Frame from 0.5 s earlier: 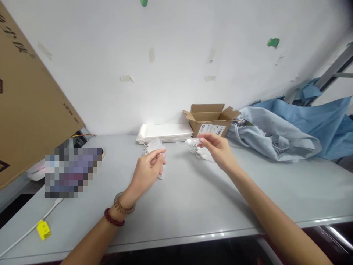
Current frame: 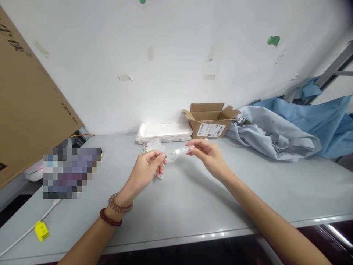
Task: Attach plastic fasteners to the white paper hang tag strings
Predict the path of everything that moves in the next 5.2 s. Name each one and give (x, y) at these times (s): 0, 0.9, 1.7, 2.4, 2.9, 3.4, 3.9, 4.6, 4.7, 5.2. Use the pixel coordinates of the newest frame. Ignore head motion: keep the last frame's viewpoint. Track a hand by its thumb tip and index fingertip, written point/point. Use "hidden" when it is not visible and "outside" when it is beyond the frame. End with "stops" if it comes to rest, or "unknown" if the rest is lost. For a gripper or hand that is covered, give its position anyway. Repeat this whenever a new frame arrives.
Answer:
white hang tag with string: (182, 150) (181, 153) (181, 153) (181, 154) (179, 158) (178, 157) (177, 160) (170, 154) (160, 154) (154, 153)
left hand: (166, 155)/(166, 163) (168, 157)/(169, 166) (168, 156)/(168, 166) (168, 157)/(168, 166) (169, 160)/(168, 169) (167, 156)/(168, 167) (169, 159)/(165, 169) (160, 155)/(157, 163) (152, 152)/(150, 158) (146, 150)/(143, 154)
right hand: (190, 148)/(188, 147) (188, 149)/(186, 148) (188, 150)/(186, 149) (188, 150)/(186, 149) (185, 154)/(184, 154) (184, 154)/(184, 154) (182, 156)/(182, 157) (189, 150)/(186, 151) (197, 144)/(193, 144) (206, 151)/(208, 149)

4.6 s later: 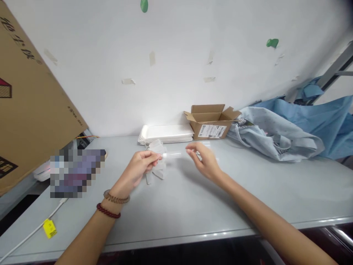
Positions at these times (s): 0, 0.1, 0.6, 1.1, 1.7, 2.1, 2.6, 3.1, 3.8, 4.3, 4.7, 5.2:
white hang tag with string: (172, 155) (162, 155) (157, 154) (158, 153) hidden hidden hidden hidden hidden hidden hidden hidden
white hang tag with string: (212, 159) (212, 159) (212, 159) (209, 158) (190, 162) (187, 154) (187, 156) (186, 158) (182, 161) (180, 161) (179, 160) (176, 160)
left hand: (162, 155)/(159, 164) (154, 153)/(152, 159) (149, 151)/(146, 155) (147, 147)/(145, 149) (173, 163)/(174, 159) (173, 166)/(173, 168) (172, 160)/(172, 165) (171, 160)/(172, 165) (173, 162)/(171, 169) (170, 158)/(171, 167) (171, 160)/(169, 166) (167, 158)/(164, 165)
right hand: (190, 151)/(187, 152) (198, 145)/(195, 145) (207, 153)/(209, 150) (212, 163)/(213, 161) (192, 164)/(190, 164) (192, 151)/(189, 157) (191, 152)/(191, 161) (190, 153)/(191, 162) (186, 157)/(186, 164) (184, 158)/(181, 163) (183, 157)/(181, 163) (180, 160)/(180, 167)

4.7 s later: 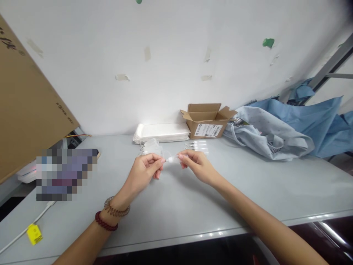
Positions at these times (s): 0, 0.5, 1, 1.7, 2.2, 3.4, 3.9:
white hang tag with string: (175, 160) (171, 159) (152, 153) (152, 155) hidden hidden hidden
white hang tag with string: (202, 151) (202, 151) (202, 151) (195, 151) (181, 156) (180, 156) (179, 159)
left hand: (166, 160)/(164, 166) (162, 157)/(159, 165) (142, 149)/(140, 155) (140, 146)/(140, 148) (167, 164)/(169, 168) (166, 159)/(168, 167) (168, 161)/(168, 172)
right hand: (179, 156)/(176, 162) (176, 160)/(176, 166) (203, 151)/(202, 150) (195, 151)/(195, 151) (184, 149)/(183, 156) (183, 153)/(182, 156) (182, 155)/(182, 161)

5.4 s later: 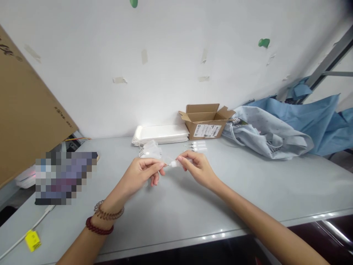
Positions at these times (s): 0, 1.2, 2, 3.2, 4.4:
white hang tag with string: (177, 163) (149, 141) (153, 145) hidden hidden
white hang tag with string: (200, 149) (200, 149) (189, 148) (177, 158) (175, 161)
left hand: (164, 164)/(164, 175) (139, 146)/(140, 147) (146, 151)/(148, 146) (162, 157)/(166, 161) (164, 160)/(167, 164)
right hand: (178, 158)/(178, 165) (197, 150)/(195, 146) (192, 147)/(189, 150) (183, 153)/(182, 165) (181, 155)/(182, 169)

